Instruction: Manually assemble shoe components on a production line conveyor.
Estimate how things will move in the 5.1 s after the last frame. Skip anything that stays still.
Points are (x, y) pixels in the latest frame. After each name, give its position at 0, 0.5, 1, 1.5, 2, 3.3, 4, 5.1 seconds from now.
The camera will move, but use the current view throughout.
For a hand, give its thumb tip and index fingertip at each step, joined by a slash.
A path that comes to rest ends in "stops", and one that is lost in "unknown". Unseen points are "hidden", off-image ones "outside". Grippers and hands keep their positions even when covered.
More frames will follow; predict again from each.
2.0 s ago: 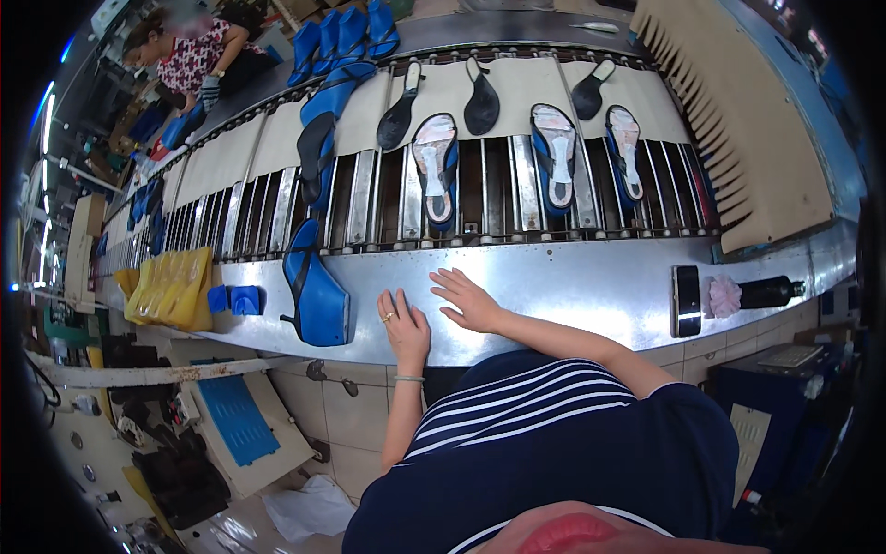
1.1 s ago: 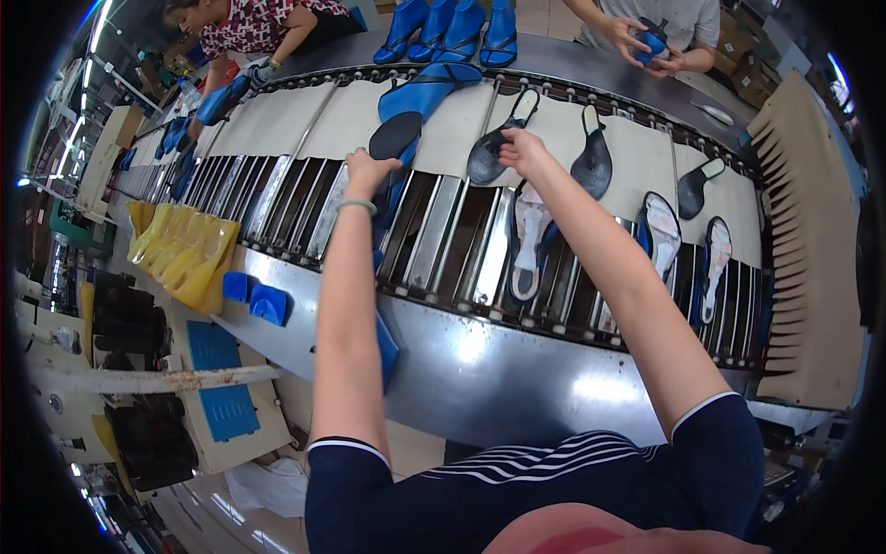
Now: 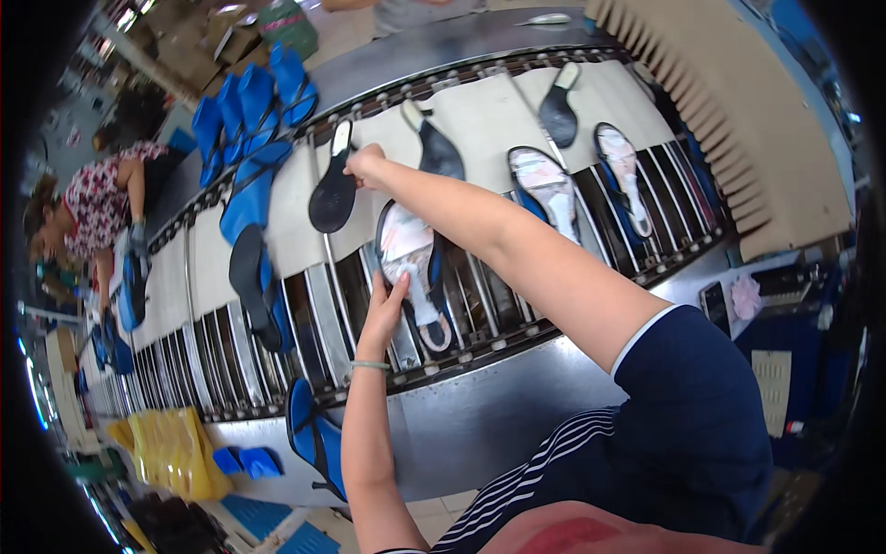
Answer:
black outsole with pale heel tip: (334, 188) (472, 201) (697, 246) (783, 186) (695, 150) (646, 107) stops
blue lasted sandal with white underside: (413, 273) (416, 272) (507, 233) (685, 168) (695, 216) (695, 182) stops
left hand: (408, 272)/(397, 263) (390, 245)/(394, 244) (452, 192)/(460, 180) (662, 130)/(653, 134) (672, 177)/(664, 170) (530, 377)/(528, 368) (241, 457)/(220, 472) (476, 424)/(451, 416)
right hand: (343, 167)/(344, 165) (487, 177)/(476, 166) (709, 227)/(702, 211) (790, 173)/(782, 159) (696, 130)/(690, 123) (584, 290)/(593, 289) (564, 323)/(582, 323) (568, 335)/(582, 334)

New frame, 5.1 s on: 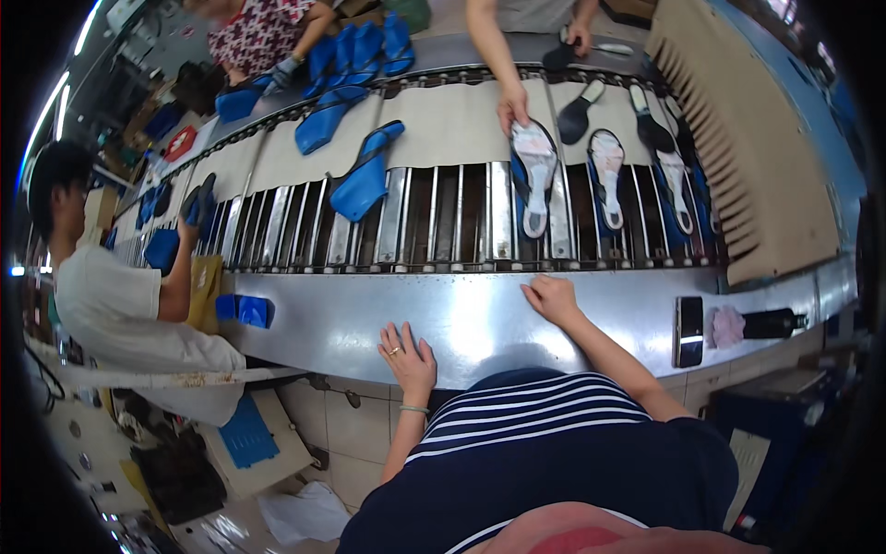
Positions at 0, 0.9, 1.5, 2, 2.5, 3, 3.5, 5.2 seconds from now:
right hand: (523, 288)/(537, 293) (525, 289)/(536, 294) (528, 289)/(537, 293) (530, 288)/(541, 294) (532, 289)/(544, 294) (536, 288)/(549, 294) (539, 287)/(552, 293) (546, 288)/(557, 293)

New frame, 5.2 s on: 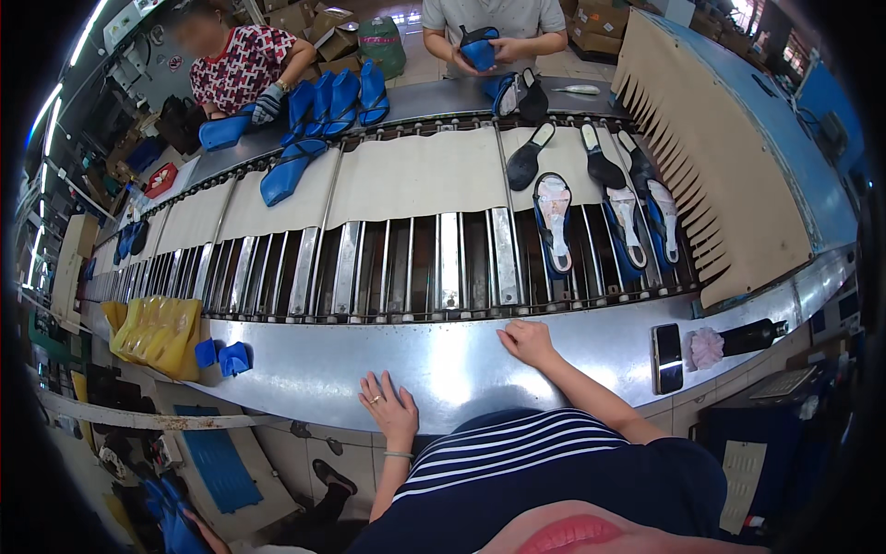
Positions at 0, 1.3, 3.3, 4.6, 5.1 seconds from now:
right hand: (499, 334)/(511, 338) (506, 333)/(519, 337) (515, 331)/(528, 336) (522, 330)/(534, 335) (524, 329)/(538, 335)

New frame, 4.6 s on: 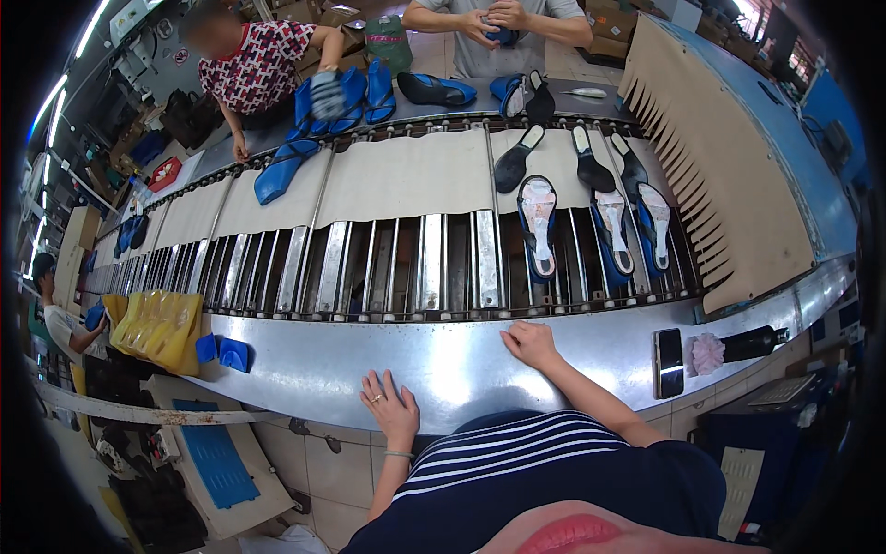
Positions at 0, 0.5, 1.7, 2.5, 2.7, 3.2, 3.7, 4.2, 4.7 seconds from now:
right hand: (503, 334)/(516, 339) (506, 333)/(519, 339) (512, 333)/(525, 339) (519, 329)/(533, 336) (520, 329)/(533, 335) stops

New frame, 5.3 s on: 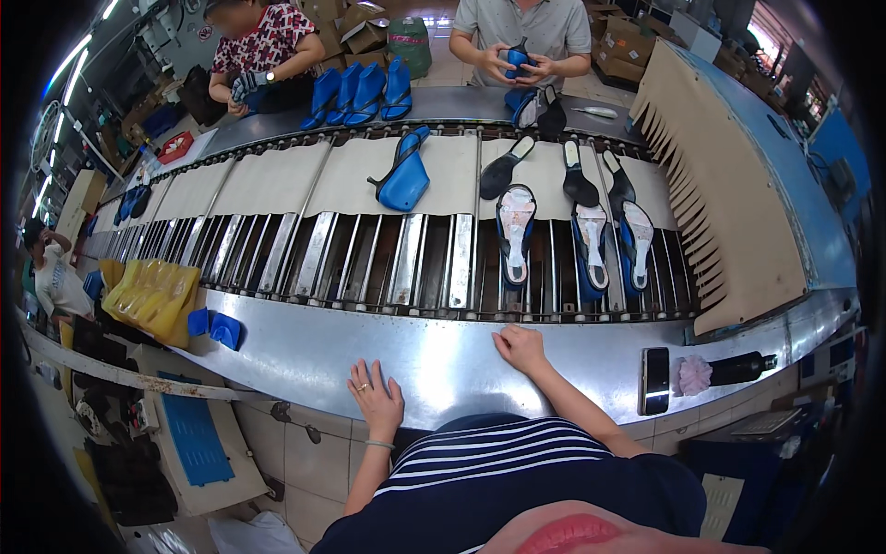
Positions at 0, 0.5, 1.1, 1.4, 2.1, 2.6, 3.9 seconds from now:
right hand: (494, 337)/(505, 342) (496, 336)/(508, 342) (499, 336)/(510, 342) (500, 336)/(512, 342) (505, 335)/(517, 342) (514, 330)/(524, 338) (520, 325)/(534, 335)

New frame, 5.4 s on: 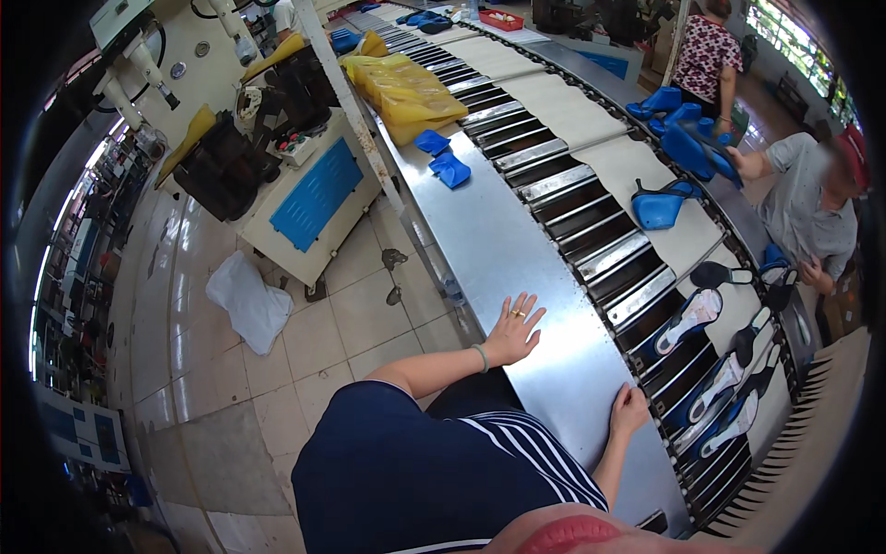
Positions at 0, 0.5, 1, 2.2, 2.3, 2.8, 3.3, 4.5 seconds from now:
left hand: (537, 333)/(542, 309) (539, 332)/(543, 309) (539, 333)/(544, 309) (537, 348)/(557, 323) (536, 351)/(557, 327) (527, 362)/(548, 339) (510, 363)/(534, 341) (528, 340)/(551, 322)
right hand: (628, 384)/(627, 401) (630, 383)/(629, 400) (631, 384)/(631, 400) (616, 459)/(638, 450) (616, 462)/(638, 451) (605, 470)/(630, 458) (594, 473)/(623, 461) (606, 457)/(634, 448)

